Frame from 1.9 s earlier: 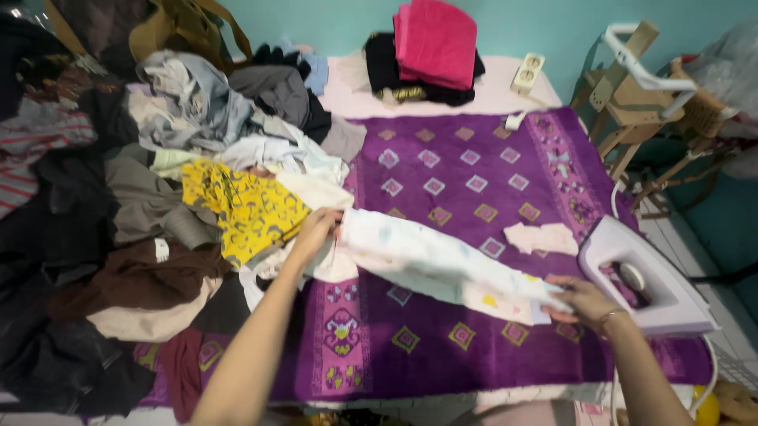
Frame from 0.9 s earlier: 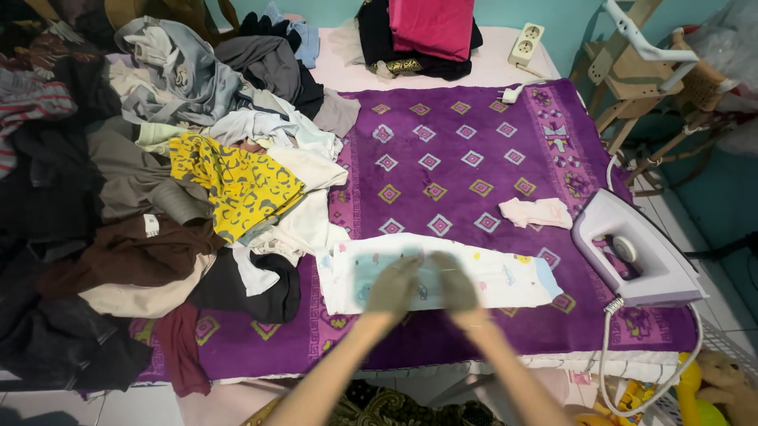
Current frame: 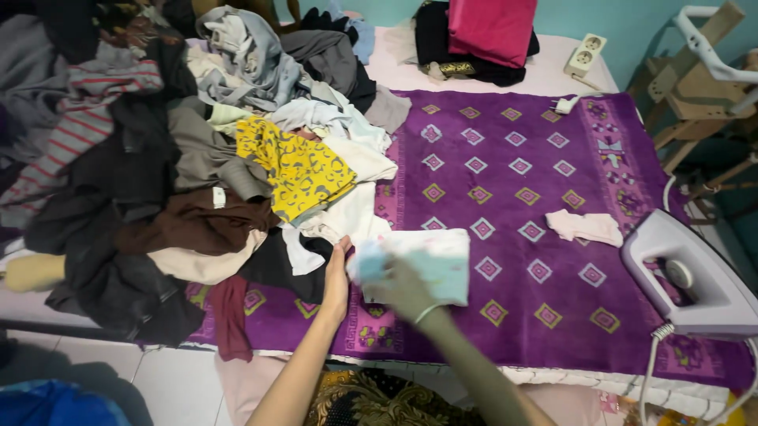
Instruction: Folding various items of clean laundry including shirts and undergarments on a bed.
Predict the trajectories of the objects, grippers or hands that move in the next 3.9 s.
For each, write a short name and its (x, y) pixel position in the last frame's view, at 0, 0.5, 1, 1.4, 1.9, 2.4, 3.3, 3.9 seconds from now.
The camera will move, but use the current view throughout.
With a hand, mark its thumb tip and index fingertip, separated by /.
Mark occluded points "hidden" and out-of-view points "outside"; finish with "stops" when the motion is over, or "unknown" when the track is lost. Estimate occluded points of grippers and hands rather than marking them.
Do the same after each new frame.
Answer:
white patterned baby pants: (415, 267) (417, 268) (529, 182) (514, 136) stops
yellow leopard-print shorts: (294, 167) (294, 167) (294, 167) (294, 167) (275, 161) (488, 277) (483, 282) (440, 261)
left hand: (337, 247)/(349, 239) (388, 276)/(382, 248) (371, 270)/(370, 244) (372, 270)/(370, 244) (368, 276)/(365, 252) (353, 258)/(353, 245) (435, 265)/(430, 238) (415, 235)/(406, 232)
right hand: (369, 287)/(387, 267) (453, 254)/(477, 232) (553, 165)/(545, 157) (531, 181)/(524, 181) (295, 188)/(293, 190) (550, 260)/(533, 266) (514, 289)/(534, 265) (449, 267)/(459, 255)

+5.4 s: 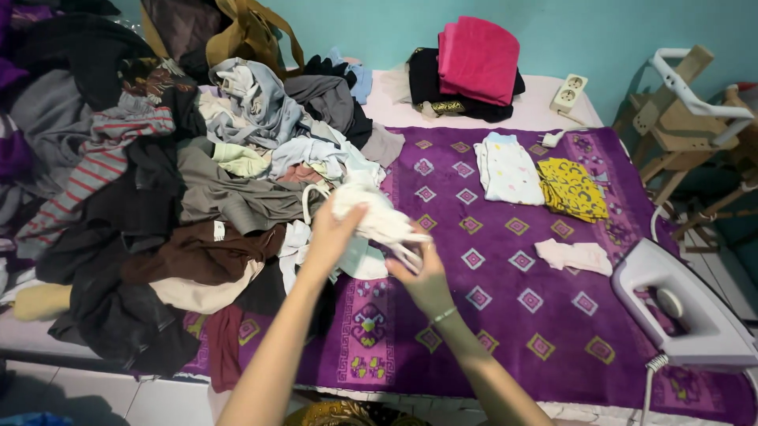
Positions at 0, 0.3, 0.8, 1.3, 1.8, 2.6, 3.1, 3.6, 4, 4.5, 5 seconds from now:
cream T-shirt with colorful print: (373, 220) (425, 256) (488, 278) (494, 181) (441, 263) (432, 270) (420, 289) (425, 284) (427, 279) (435, 264) (435, 251)
left hand: (364, 206)/(363, 192) (410, 226)/(412, 220) (409, 230)/(412, 211) (386, 167)/(401, 144) (408, 299)/(410, 280) (450, 327)/(439, 316) (372, 288)/(348, 259) (422, 251)/(424, 244) (441, 264)/(439, 249) (425, 215)/(440, 220) (449, 215)/(462, 215)
right hand: (389, 265)/(407, 232) (452, 241)/(452, 225) (570, 213)/(567, 198) (622, 210)/(614, 206) (475, 335)/(481, 351) (420, 368)/(418, 357) (453, 300)/(462, 305) (449, 262)/(453, 258) (471, 244)/(458, 240) (487, 255)/(487, 238) (454, 244)/(453, 227)

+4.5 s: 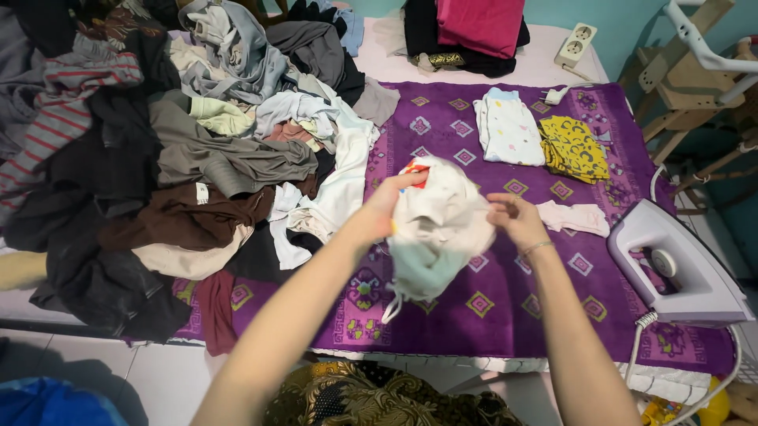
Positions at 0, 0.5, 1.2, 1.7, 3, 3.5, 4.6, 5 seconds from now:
cream T-shirt with colorful print: (436, 227) (437, 215) (433, 217) (415, 211) (392, 231) (401, 246) (408, 223) (435, 217)
left hand: (426, 175)/(442, 180) (454, 174)/(467, 174) (433, 163)/(450, 172) (412, 188)/(417, 185) (367, 220)/(383, 197) (383, 211)/(403, 201) (374, 183)/(380, 192) (363, 190)/(376, 187)
right hand: (489, 217)/(489, 199) (457, 206)/(456, 187) (460, 207)/(449, 196) (491, 187)/(484, 172) (456, 195)/(450, 198) (443, 212)/(439, 205) (464, 210)/(454, 208) (571, 177)/(581, 171)

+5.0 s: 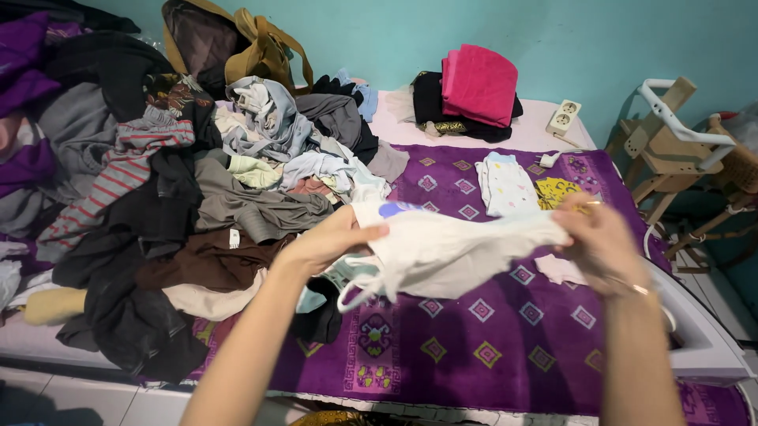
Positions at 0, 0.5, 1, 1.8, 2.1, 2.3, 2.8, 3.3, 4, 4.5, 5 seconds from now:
cream T-shirt with colorful print: (444, 248) (447, 258) (428, 256) (463, 251) (494, 166) (449, 233) (455, 261) (455, 270) (450, 268) stops
left hand: (386, 223)/(395, 222) (389, 200)/(389, 190) (386, 298)/(369, 284) (393, 149)/(390, 145) (393, 139)/(411, 121) (368, 271)/(384, 267) (508, 361)/(504, 337) (450, 336)/(446, 327) (409, 309)/(401, 296) (391, 297)/(395, 288) (483, 354)/(480, 331)
right hand: (556, 216)/(564, 211) (525, 195)/(523, 200) (404, 353)/(410, 335) (571, 180)/(568, 175) (601, 166)/(601, 154) (542, 302)/(528, 288) (503, 300)/(505, 305) (512, 305)/(517, 301) (514, 280)/(504, 273) (507, 296)/(512, 271) (496, 354)/(500, 328)

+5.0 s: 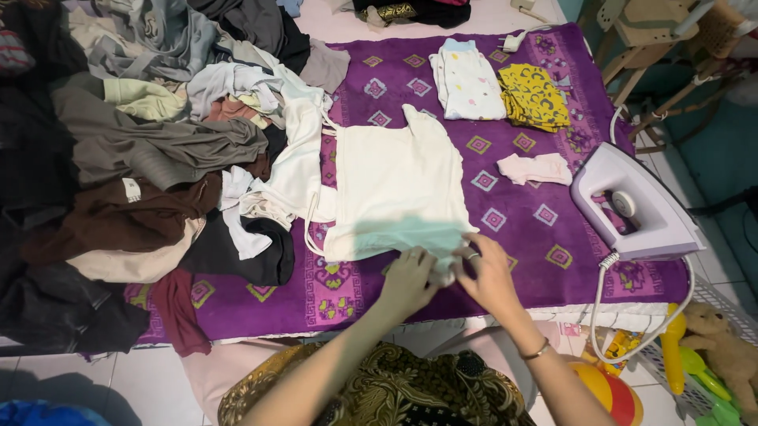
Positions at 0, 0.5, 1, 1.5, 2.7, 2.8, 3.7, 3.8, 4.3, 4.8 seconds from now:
cream T-shirt with colorful print: (399, 193) (399, 195) (401, 191) (404, 193) (403, 221) (402, 212) (400, 216) (399, 215) (404, 129) (405, 190)
left hand: (440, 279)/(436, 258) (433, 258)/(431, 244) (421, 242)/(418, 243) (433, 257)/(427, 240) (322, 274)/(335, 267) (322, 257)/(333, 245) (339, 251)/(339, 245) (342, 249)/(344, 239) (327, 95)/(298, 69) (327, 208)/(342, 207)
right hand: (452, 278)/(456, 251) (464, 263)/(467, 247) (469, 257)/(467, 251) (472, 259)/(479, 246) (476, 266)/(454, 261) (472, 246)/(459, 244) (467, 265)/(460, 217) (469, 262)/(460, 212) (489, 96)/(496, 69) (485, 218)/(475, 204)

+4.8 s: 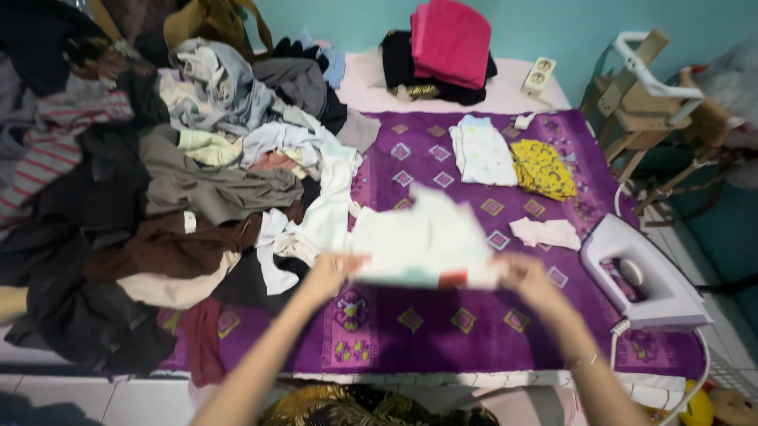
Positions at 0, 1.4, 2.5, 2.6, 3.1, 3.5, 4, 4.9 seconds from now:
cream T-shirt with colorful print: (424, 245) (417, 264) (423, 268) (423, 268) (424, 266) (421, 270) (417, 272) (425, 286)
left hand: (352, 256)/(365, 257) (434, 266)/(407, 225) (455, 225)/(447, 214) (456, 225)/(447, 214) (459, 199)/(469, 176) (432, 216)/(428, 189) (370, 235)/(367, 223) (378, 268)/(388, 250)
right hand: (498, 277)/(489, 263) (442, 192)/(444, 186) (434, 254)/(435, 239) (434, 255)/(435, 239) (436, 256)/(436, 241) (437, 250)/(434, 235) (450, 223)/(457, 215) (466, 254)/(459, 240)

